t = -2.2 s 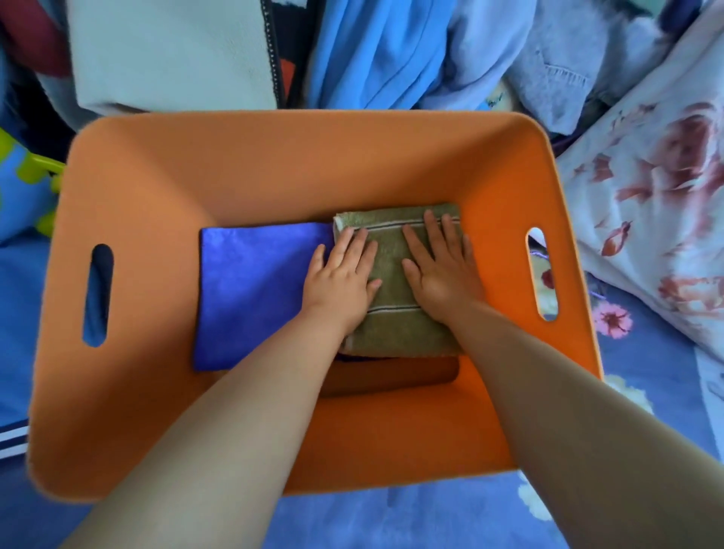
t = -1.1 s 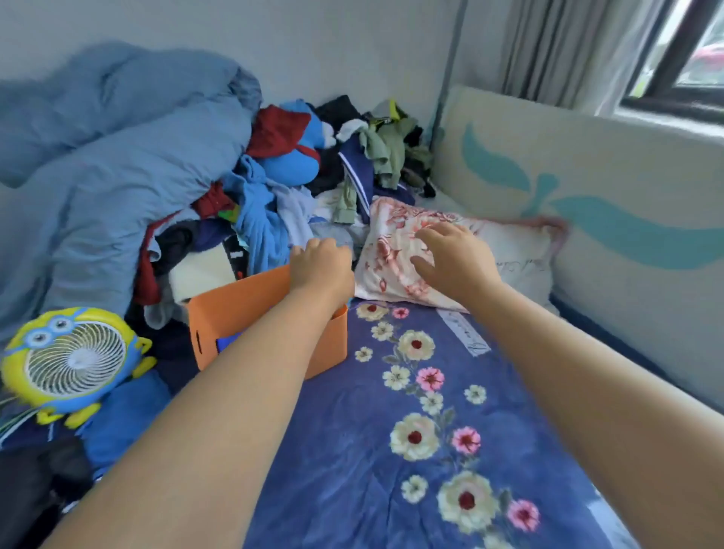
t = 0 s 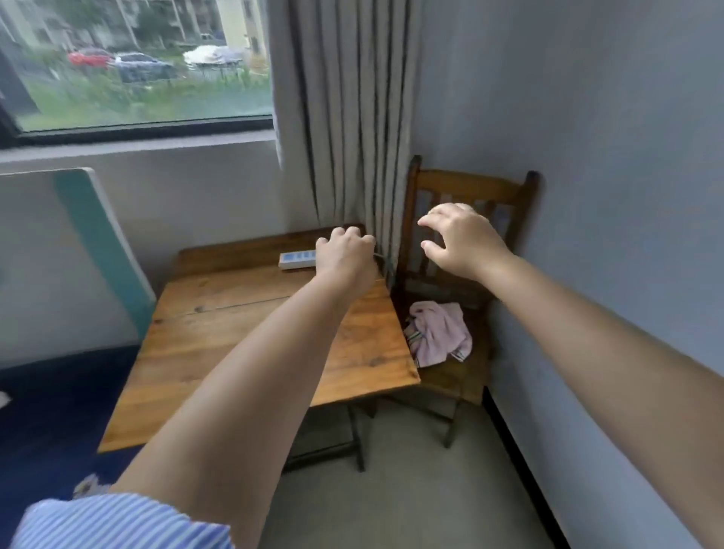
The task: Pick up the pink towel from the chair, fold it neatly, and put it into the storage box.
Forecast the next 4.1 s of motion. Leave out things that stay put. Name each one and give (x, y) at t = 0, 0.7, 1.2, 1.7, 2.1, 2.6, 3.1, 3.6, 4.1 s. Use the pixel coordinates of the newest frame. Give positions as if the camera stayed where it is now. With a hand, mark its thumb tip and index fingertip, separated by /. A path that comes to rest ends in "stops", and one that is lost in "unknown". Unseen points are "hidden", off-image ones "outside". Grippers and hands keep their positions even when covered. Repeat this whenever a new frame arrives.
pink towel with striped border: (439, 332) (439, 332) (435, 328) (436, 337) (434, 284) (360, 182) (244, 244) (234, 336) (243, 354)
left hand: (363, 256)/(366, 246) (420, 265)/(418, 265) (422, 307)/(415, 315) (419, 318)/(420, 324) (405, 262)/(406, 272) (321, 150)/(325, 161) (182, 218)/(176, 217) (175, 377)/(181, 380) (171, 379)/(167, 391)
right hand: (423, 239)/(419, 218) (470, 261)/(469, 260) (451, 323)/(454, 323) (457, 327)/(456, 334) (459, 270)/(462, 279) (385, 164)/(388, 181) (271, 196)/(275, 206) (290, 344)/(294, 348) (214, 308)/(215, 302)

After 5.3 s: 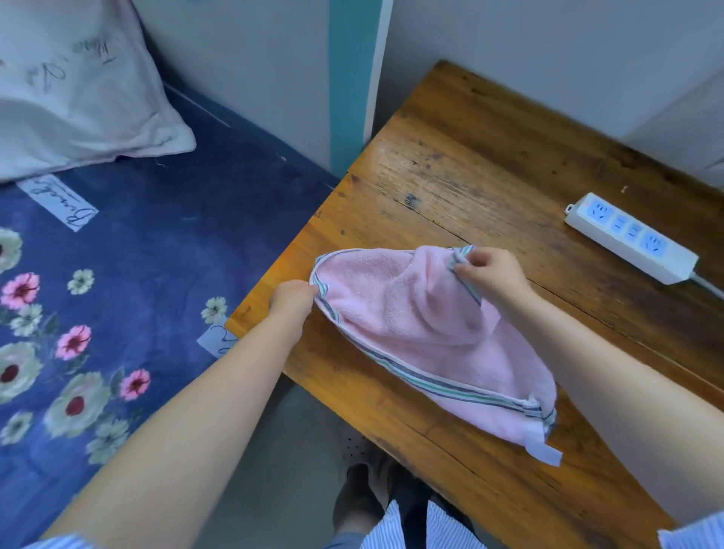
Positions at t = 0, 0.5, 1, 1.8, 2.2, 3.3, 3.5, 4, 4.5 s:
pink towel with striped border: (436, 337) (493, 277) (574, 193) (600, 64) (427, 300) (416, 348) (418, 342) (415, 332) (406, 310)
left hand: (315, 288)/(318, 296) (345, 131)/(339, 142) outside outside (317, 282)/(311, 281) (358, 224)/(357, 215) (367, 215)/(360, 197) (365, 254)/(370, 258) (357, 243)/(364, 239)
right hand: (458, 268)/(468, 281) (662, 173)/(658, 168) outside outside (525, 400)/(529, 417) (511, 288)/(507, 281) (496, 277)/(494, 264) (428, 217)/(428, 212) (407, 201)/(407, 203)

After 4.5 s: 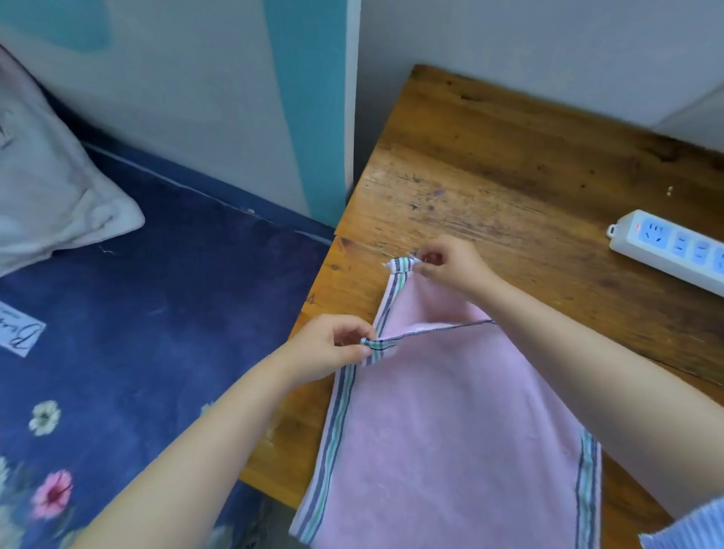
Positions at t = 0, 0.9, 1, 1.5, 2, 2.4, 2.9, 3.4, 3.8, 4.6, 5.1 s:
pink towel with striped border: (452, 424) (481, 441) (481, 438) (489, 438) (476, 430) (488, 448) (687, 251) outside outside (486, 369) (470, 381)
left hand: (371, 346)/(381, 347) (432, 267)/(434, 277) (438, 266)/(436, 273) (433, 277)/(426, 284) (410, 267)/(402, 261) (407, 267)/(400, 270) outside unknown
right hand: (417, 264)/(416, 263) (579, 343)/(564, 337) (581, 344)/(564, 336) (619, 368)/(595, 359) (612, 351)/(599, 343) (640, 362)/(639, 365) outside unknown

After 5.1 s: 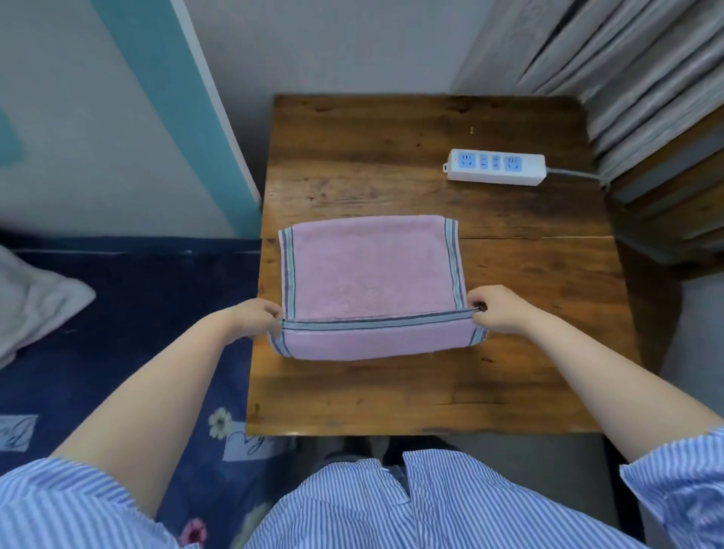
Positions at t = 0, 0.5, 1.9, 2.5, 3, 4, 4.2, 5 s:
pink towel with striped border: (376, 289) (376, 290) (375, 286) (375, 289) (378, 281) (374, 257) (374, 254) (371, 248)
left hand: (273, 338)/(268, 327) (292, 333)/(298, 332) (314, 309)/(303, 305) (297, 323)/(302, 325) (293, 319)/(300, 319) (289, 216)/(286, 214) (287, 216)/(284, 216) (296, 257)/(276, 250)
right hand: (473, 318)/(476, 321) (463, 323)/(454, 322) (441, 305)/(443, 295) (462, 328)/(458, 322) (468, 305)/(469, 296) (448, 208)/(446, 207) (448, 204)/(447, 203) (377, 267)/(378, 256)

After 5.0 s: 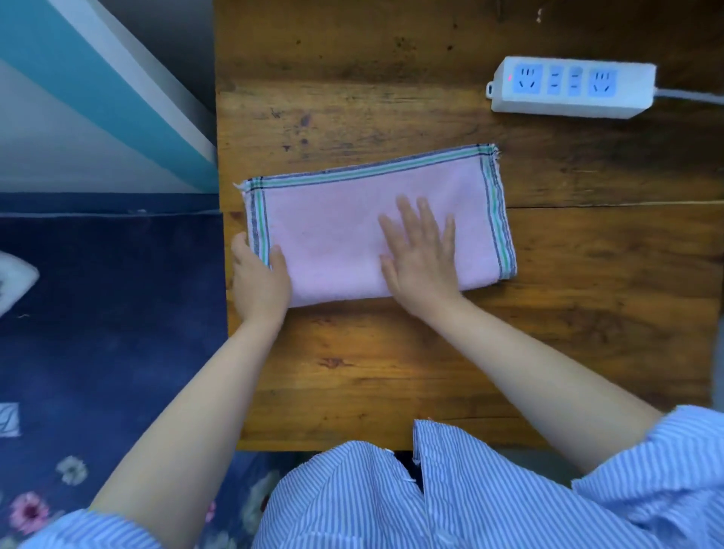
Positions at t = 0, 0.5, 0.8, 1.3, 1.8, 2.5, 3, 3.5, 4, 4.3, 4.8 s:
pink towel with striped border: (376, 226) (378, 234) (380, 234) (377, 234) (379, 236) (308, 249) (309, 241) (294, 251) (310, 239) (309, 239) (429, 279)
left hand: (270, 244)/(243, 231) (252, 255)/(246, 259) (295, 260)/(285, 235) (371, 273)/(352, 230) (390, 246)/(363, 200) (251, 266)/(254, 248) (186, 301)/(200, 286) (217, 291)/(234, 271) (313, 315)/(299, 300) (284, 368)/(279, 311) (360, 291)/(358, 276)
right hand: (384, 260)/(385, 234) (429, 256)/(435, 212) (461, 262)/(474, 220) (474, 249)/(512, 217) (475, 237)/(483, 235) (319, 246)/(315, 257) (270, 272)/(275, 257) (261, 312)/(254, 254) (389, 313)/(343, 270) (388, 307)/(354, 270) (482, 272)/(469, 239)

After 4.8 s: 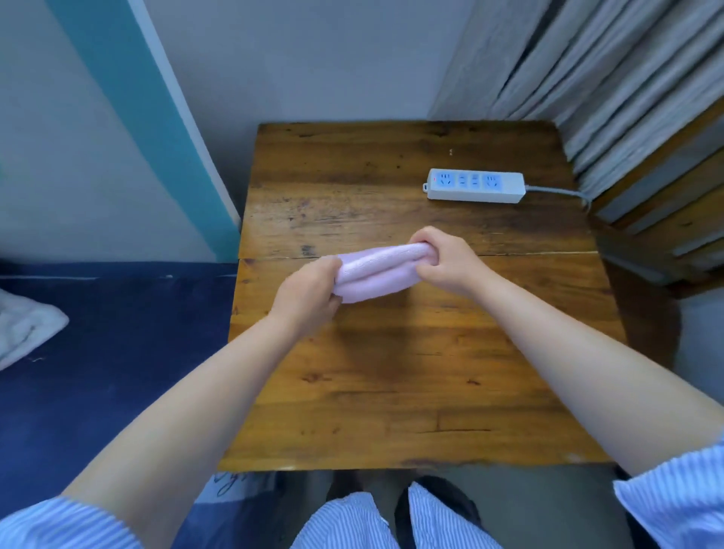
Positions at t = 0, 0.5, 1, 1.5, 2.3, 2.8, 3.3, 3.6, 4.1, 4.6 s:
pink towel with striped border: (381, 273) (402, 369) hidden hidden hidden outside outside outside outside outside
left hand: (334, 283)/(333, 275) (347, 328)/(333, 339) unknown
right hand: (414, 264)/(404, 245) (439, 319)/(435, 299) outside unknown

